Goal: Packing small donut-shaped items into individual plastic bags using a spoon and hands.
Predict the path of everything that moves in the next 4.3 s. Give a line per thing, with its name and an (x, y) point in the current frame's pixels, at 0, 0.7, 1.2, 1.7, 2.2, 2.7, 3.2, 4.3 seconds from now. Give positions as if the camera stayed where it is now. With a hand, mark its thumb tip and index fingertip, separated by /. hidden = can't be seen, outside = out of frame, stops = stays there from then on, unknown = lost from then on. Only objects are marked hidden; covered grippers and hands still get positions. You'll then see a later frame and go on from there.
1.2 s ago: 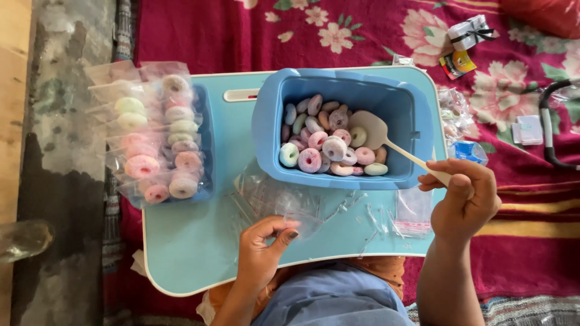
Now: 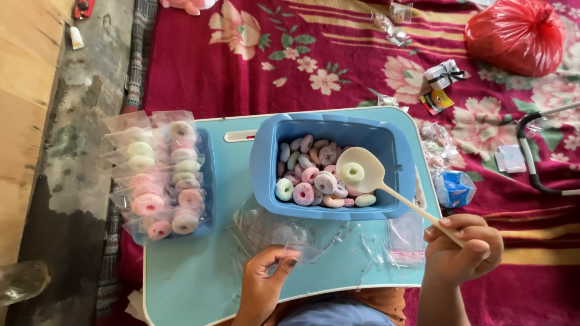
white plastic spoon: (397, 197) (390, 197) (416, 197) (405, 213) (392, 231) (379, 231) (378, 234) (368, 245)
pale green mini donut: (353, 172) (344, 175) (367, 180) (353, 201) (336, 225) (324, 223) (323, 229) hidden
small clear plastic bag: (301, 252) (298, 249) (300, 248) (303, 254) (307, 246) (312, 247) (318, 251) (316, 251)
left hand: (294, 256)/(298, 255) (290, 256)/(295, 255) (291, 255)/(296, 253) (298, 256)/(301, 256) (302, 250)/(303, 246) (307, 252)/(310, 245) (310, 257)/(318, 251) (313, 256)/(322, 241)
right hand: (485, 245)/(461, 234) (476, 240)/(453, 232) (530, 240)/(501, 236) unknown

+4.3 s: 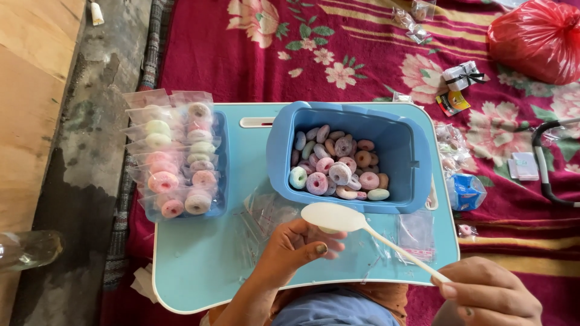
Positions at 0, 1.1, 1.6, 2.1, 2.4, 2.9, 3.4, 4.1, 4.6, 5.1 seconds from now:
white plastic spoon: (381, 238) (387, 190) stops
pale green mini donut: hidden (303, 232) (284, 237) (304, 250) (315, 251) (329, 255) (321, 258) hidden hidden (265, 239)
small clear plastic bag: (328, 241) (308, 228) (288, 233) (303, 238) (312, 238) (325, 245) (326, 249) (322, 247) (325, 254) (268, 232)
left hand: (325, 245)/(334, 232) (305, 237)/(308, 222) (278, 233)/(280, 230) (303, 240)/(306, 221) (314, 244)/(314, 219) (321, 253)/(322, 233) (312, 249)/(307, 252) (323, 249)/(323, 243) (325, 258)/(327, 248) (254, 237)/(248, 223)
right hand: (458, 312)/(463, 309) (406, 300)/(411, 233) unknown

